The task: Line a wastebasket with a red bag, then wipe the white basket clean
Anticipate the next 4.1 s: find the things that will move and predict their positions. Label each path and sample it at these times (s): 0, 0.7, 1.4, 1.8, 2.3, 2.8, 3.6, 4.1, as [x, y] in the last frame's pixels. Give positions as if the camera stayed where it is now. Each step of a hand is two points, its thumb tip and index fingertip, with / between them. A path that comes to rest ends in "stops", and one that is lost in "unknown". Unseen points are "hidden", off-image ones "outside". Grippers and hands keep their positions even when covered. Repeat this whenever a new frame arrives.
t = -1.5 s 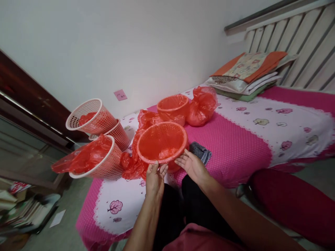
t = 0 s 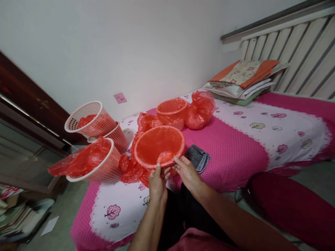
left hand: [162, 161]/[162, 165] [158, 162]/[155, 167] [163, 161]/[160, 168] [163, 163]/[159, 170] [155, 163]/[153, 166] unknown
right hand: [174, 155]/[176, 160] [181, 150]/[184, 154] [176, 156]/[177, 162] [184, 144]/[185, 149] [186, 145]/[185, 153] [182, 146]/[186, 149] [178, 153]/[179, 157] [185, 144]/[185, 148]

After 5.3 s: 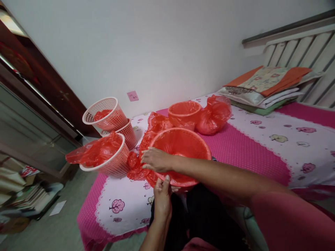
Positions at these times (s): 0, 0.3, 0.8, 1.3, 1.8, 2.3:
large mesh basket lined with red bag: [180, 153] [182, 162] [181, 161] [175, 155] stops
left hand: [170, 174]/[169, 177] [173, 180]/[173, 182] [171, 180]/[171, 181] [168, 167]/[165, 169] stops
right hand: [141, 168]/[143, 164] [143, 155]/[148, 152] [173, 130]/[179, 133] [206, 136]/[202, 137] [197, 138]/[197, 142] [200, 130]/[201, 135]

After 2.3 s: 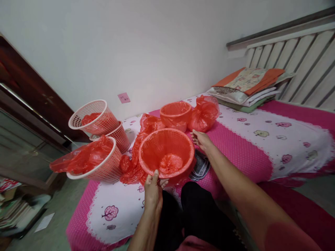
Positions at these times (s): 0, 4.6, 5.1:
large mesh basket lined with red bag: [166, 156] [222, 117] [223, 118]
right hand: [191, 130]/[192, 135] [229, 116]/[231, 117] [217, 144]/[219, 147]

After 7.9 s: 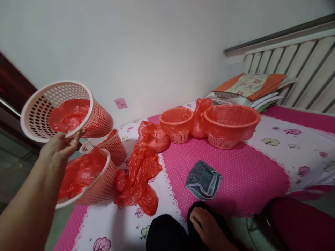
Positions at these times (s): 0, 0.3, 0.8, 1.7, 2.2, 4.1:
white mesh basket: [67, 113] [90, 135] [162, 183] [173, 195] [169, 190] [168, 194]
filled red plastic bag: [71, 116] [99, 137] [162, 184] [169, 200] [168, 197] hidden
left hand: [68, 135]/[79, 130] [90, 176]/[92, 170] [156, 213]/[157, 208] [140, 200]/[142, 192] [141, 196]/[132, 180] [140, 207]/[132, 190]
right hand: [193, 217]/[192, 223] [193, 217]/[192, 223] [195, 219]/[195, 224] [176, 191]/[169, 166] [168, 211]/[162, 174] unknown

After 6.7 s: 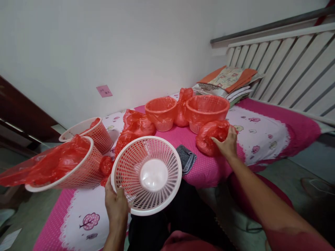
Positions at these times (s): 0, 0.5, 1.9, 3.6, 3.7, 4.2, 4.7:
white mesh basket: [147, 175] [147, 174] [147, 174] [137, 185] [138, 182] [139, 175] [132, 180]
filled red plastic bag: hidden [214, 139] [217, 139] [225, 163] stops
grey cleaning cloth: [186, 159] [186, 159] [186, 159] [186, 159] [186, 159] [184, 160] [191, 167]
left hand: [123, 185]/[113, 174] [122, 185]/[114, 174] [124, 186]/[113, 174] [124, 186]/[122, 177] [125, 186]/[122, 177] [124, 183]/[123, 176] [111, 189]/[106, 181]

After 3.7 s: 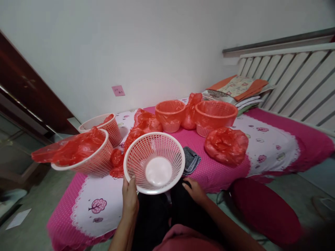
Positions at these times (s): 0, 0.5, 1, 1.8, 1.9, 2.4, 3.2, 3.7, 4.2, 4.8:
grey cleaning cloth: [191, 160] [188, 161] [196, 166] [172, 198] [174, 202] [185, 182] [175, 166] [170, 171] [168, 172] [168, 167]
left hand: [135, 174]/[132, 167] [133, 172]/[132, 166] [124, 173]/[119, 168] [160, 187]/[167, 182] [153, 187]/[157, 179] [135, 173]/[140, 176] [133, 148]/[132, 163] [141, 159]/[135, 161] [134, 153]/[138, 147] [123, 152]/[127, 150]
right hand: [184, 183]/[182, 179] [190, 154]/[192, 150] [201, 159]/[200, 158] [172, 228]/[163, 188] [182, 193]/[176, 174] [215, 163]/[217, 161] [210, 147]/[212, 145] [214, 142]/[215, 141] [221, 140]/[214, 140] [222, 144]/[221, 144]

